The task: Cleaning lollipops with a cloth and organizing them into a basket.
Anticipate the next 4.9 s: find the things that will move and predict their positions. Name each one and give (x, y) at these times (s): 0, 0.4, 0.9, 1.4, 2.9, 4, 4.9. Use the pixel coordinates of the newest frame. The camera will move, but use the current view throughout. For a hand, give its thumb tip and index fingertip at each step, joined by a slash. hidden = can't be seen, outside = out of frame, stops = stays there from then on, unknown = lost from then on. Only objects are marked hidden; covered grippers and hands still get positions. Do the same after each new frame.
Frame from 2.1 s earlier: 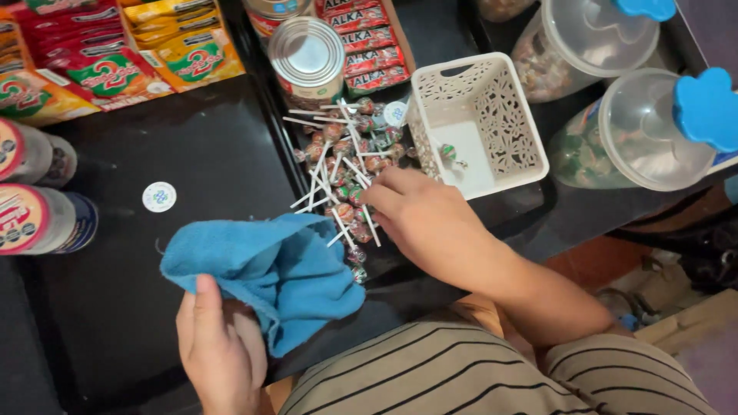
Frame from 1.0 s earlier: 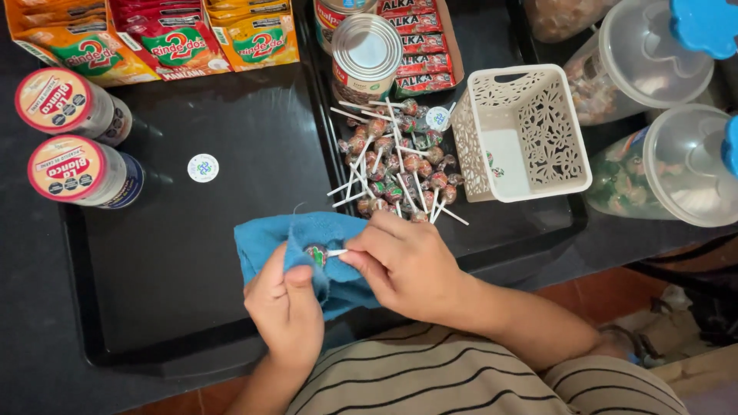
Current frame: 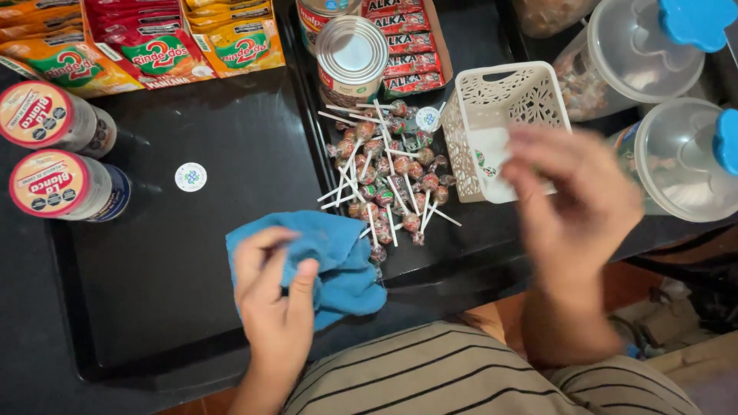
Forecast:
blue cloth: (317, 263) (313, 261) (308, 262) (286, 266) (297, 257) (247, 255) (283, 267)
red-wrapped lollipop: hidden hidden hidden (337, 256) (338, 276) hidden (483, 164)
left hand: (309, 260)/(309, 240) (292, 254)/(299, 259) (235, 250)/(256, 282) (295, 279)/(320, 235) (314, 263)/(328, 260) (178, 284)/(155, 251) (313, 274)/(315, 257)
right hand: (502, 166)/(500, 161) (428, 193)/(415, 177) (422, 186)/(398, 169) (335, 245)/(337, 244) (330, 263)/(367, 266) (460, 162)/(450, 156) (325, 258)/(335, 256)

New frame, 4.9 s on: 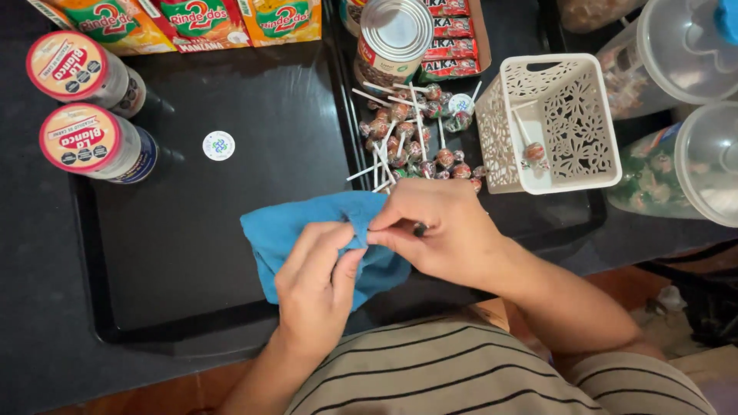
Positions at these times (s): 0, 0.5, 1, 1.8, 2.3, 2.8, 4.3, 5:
blue cloth: (321, 240) (328, 221) (321, 234) (345, 234) (339, 233) (321, 244) (329, 230) (343, 236)
red-wrapped lollipop: hidden (329, 221) (367, 242) hidden hidden hidden (528, 124) (528, 124)
wrapped lollipop: hidden hidden hidden hidden hidden (369, 205) (355, 251) hidden
left hand: (352, 249)/(353, 234) (309, 238)/(318, 219) (349, 241)/(333, 260) (304, 224)/(304, 259) (298, 226)/(305, 261) (349, 255)/(360, 225) (347, 248)/(334, 269) (272, 230)/(294, 249)
right hand: (366, 234)/(376, 233) (350, 248)/(353, 249) (358, 245)/(352, 225) (488, 165)/(478, 145) (446, 165)/(438, 158) (363, 238)/(353, 231) (378, 259)/(347, 268) (491, 143)/(492, 128)

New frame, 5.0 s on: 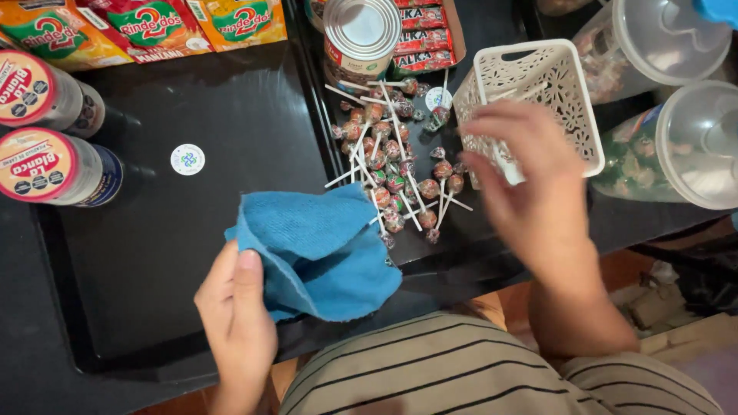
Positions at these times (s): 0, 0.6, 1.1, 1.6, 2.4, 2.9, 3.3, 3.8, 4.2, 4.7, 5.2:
blue cloth: (321, 254) (316, 241) (315, 275) (298, 259) (331, 268) (337, 258) (322, 260) (294, 246) (302, 253) (299, 259) (301, 274)
green-wrapped lollipop: hidden (407, 152) (324, 237) (308, 253) (401, 209) (501, 129) stops
red-wrapped lollipop: (428, 218) (428, 218) (428, 218) (428, 218) (428, 218) (428, 218) (431, 209) (313, 260) (333, 228) (283, 247) (317, 249)
left hand: (243, 256)/(271, 271) (262, 265)/(272, 290) (304, 272)/(305, 250) (309, 265)/(308, 221) (344, 258)/(325, 279) (346, 259)/(284, 215) (279, 250)/(261, 231) (242, 275)/(284, 244) (312, 269)/(320, 255) (274, 259)/(290, 240) (321, 274)/(316, 283)
right hand: (466, 147)/(466, 132) (387, 182)/(390, 178) (333, 241)/(322, 224) (336, 267)/(327, 266) (410, 219)/(424, 188) (459, 182)/(450, 178) (433, 219)/(435, 203) (318, 285)/(319, 273) (329, 248)/(318, 242) (322, 271)/(340, 277) (332, 256)/(314, 237)

